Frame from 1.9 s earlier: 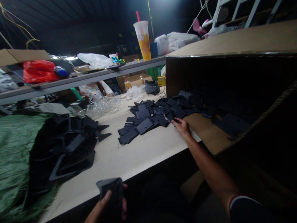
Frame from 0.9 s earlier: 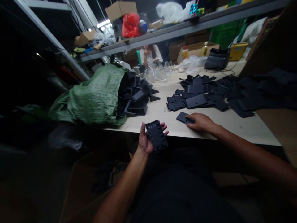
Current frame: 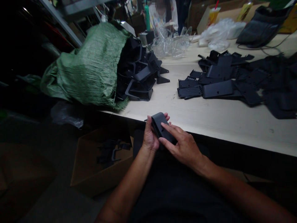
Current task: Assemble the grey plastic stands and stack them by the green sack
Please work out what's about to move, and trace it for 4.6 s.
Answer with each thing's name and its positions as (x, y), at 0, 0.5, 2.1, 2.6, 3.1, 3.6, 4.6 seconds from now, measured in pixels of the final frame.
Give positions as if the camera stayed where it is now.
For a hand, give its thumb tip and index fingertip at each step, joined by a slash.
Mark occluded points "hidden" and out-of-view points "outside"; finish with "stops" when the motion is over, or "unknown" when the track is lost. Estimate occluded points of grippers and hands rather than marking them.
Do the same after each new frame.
ribbed dark grey plastic stand base: (155, 129) (155, 128) (149, 133) (151, 138) hidden hidden hidden
grey plastic plate with keyhole: (164, 128) (163, 126) (162, 138) (166, 142) (164, 132) (168, 139) (158, 126)
left hand: (148, 115)/(164, 115) (149, 114)/(162, 114) (146, 112)/(147, 113) (149, 119)/(154, 132) (146, 117)/(150, 129) (159, 129)/(153, 138) (155, 132)/(157, 132)
right hand: (162, 139)/(162, 124) (161, 139)/(160, 123) (167, 135)/(166, 134) (170, 125)/(181, 139) (161, 115)/(177, 127) (163, 125)/(168, 135) (162, 120)/(159, 123)

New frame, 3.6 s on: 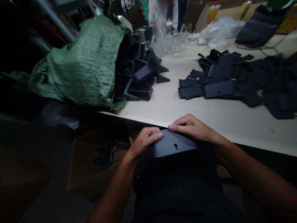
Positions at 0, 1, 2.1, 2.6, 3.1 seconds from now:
grey plastic plate with keyhole: (173, 143) (162, 128) (161, 137) (160, 136) (159, 134)
left hand: (163, 132)/(156, 141) (159, 136)/(161, 134) (154, 118)/(157, 117) (150, 123)/(152, 122) (148, 122)/(152, 121)
right hand: (168, 128)/(172, 138) (167, 123)/(162, 125) (166, 124)/(157, 126) (158, 145)/(157, 134) (156, 141)/(155, 134)

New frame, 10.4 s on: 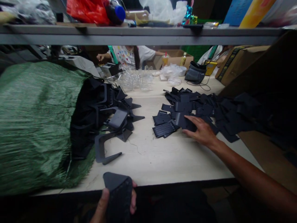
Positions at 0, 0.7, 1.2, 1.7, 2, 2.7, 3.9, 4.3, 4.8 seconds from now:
ribbed dark grey plastic stand base: hidden (119, 192) (110, 187) (110, 186) (110, 186) (118, 196) (110, 186) (112, 186) (109, 194)
grey plastic plate with keyhole: (186, 122) (154, 155) (121, 180) (121, 181) (121, 180) (126, 184) (121, 181) (122, 181) (122, 193)
right hand: (185, 130)/(183, 118) (155, 165)/(152, 150) (122, 200)/(120, 173) (121, 203)/(118, 174) (119, 203)/(119, 172) (117, 175)/(125, 163) (112, 192)/(119, 159) (110, 193)/(119, 158) (110, 181)/(111, 172)

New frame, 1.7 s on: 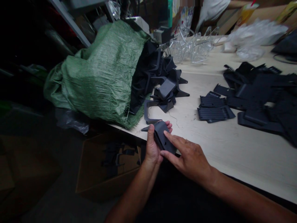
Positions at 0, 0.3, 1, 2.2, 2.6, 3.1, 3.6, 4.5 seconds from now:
ribbed dark grey plastic stand base: (157, 138) (157, 137) (164, 146) (159, 137) (160, 137) (161, 140) (158, 137) (157, 131)
grey plastic plate with keyhole: (166, 138) (166, 137) (171, 142) (168, 137) (169, 137) (171, 145) stops
left hand: (150, 124)/(165, 123) (150, 122)/(167, 122) (156, 124)/(171, 120) (152, 120)/(165, 119) (153, 120)/(167, 119) (158, 125)/(170, 120) (154, 119)/(157, 124) (148, 110)/(152, 113)
right hand: (164, 152)/(164, 132) (163, 151)/(165, 130) (167, 131)/(171, 125) (161, 141)/(166, 121) (160, 141)/(166, 120) (165, 132)/(161, 127) (163, 148)/(163, 133) (178, 136)/(175, 139)

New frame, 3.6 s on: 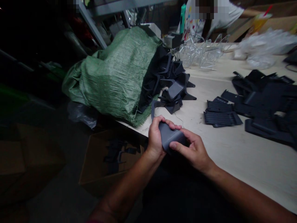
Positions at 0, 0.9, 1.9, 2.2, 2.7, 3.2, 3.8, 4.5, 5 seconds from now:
ribbed dark grey plastic stand base: (166, 134) (165, 129) hidden hidden (173, 138) (175, 142) (176, 151) (186, 167) hidden
grey plastic plate with keyhole: (178, 143) (179, 143) (169, 124) (177, 127) (177, 150) (180, 154) hidden hidden (200, 184)
left hand: (163, 117)/(166, 122) (158, 108)/(161, 112) (159, 125)/(158, 127) (167, 132)/(166, 134) (173, 127)/(176, 126) (174, 129)/(178, 129) (177, 135)/(180, 137) (185, 145)/(188, 148) (186, 144)/(188, 144)
right hand: (171, 144)/(170, 131) (185, 135)/(181, 138) (192, 120)/(189, 124) (184, 128)/(179, 136) (178, 148)/(173, 146) (183, 151)/(175, 141) (182, 163)/(182, 160) (204, 183)/(190, 177) (225, 191)/(215, 202)

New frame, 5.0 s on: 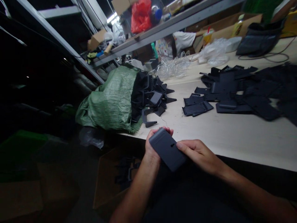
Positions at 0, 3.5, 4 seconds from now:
light wooden-handled tool: (108, 49) (101, 50) hidden
right hand: (177, 144)/(179, 158) (100, 47)/(99, 49) unknown

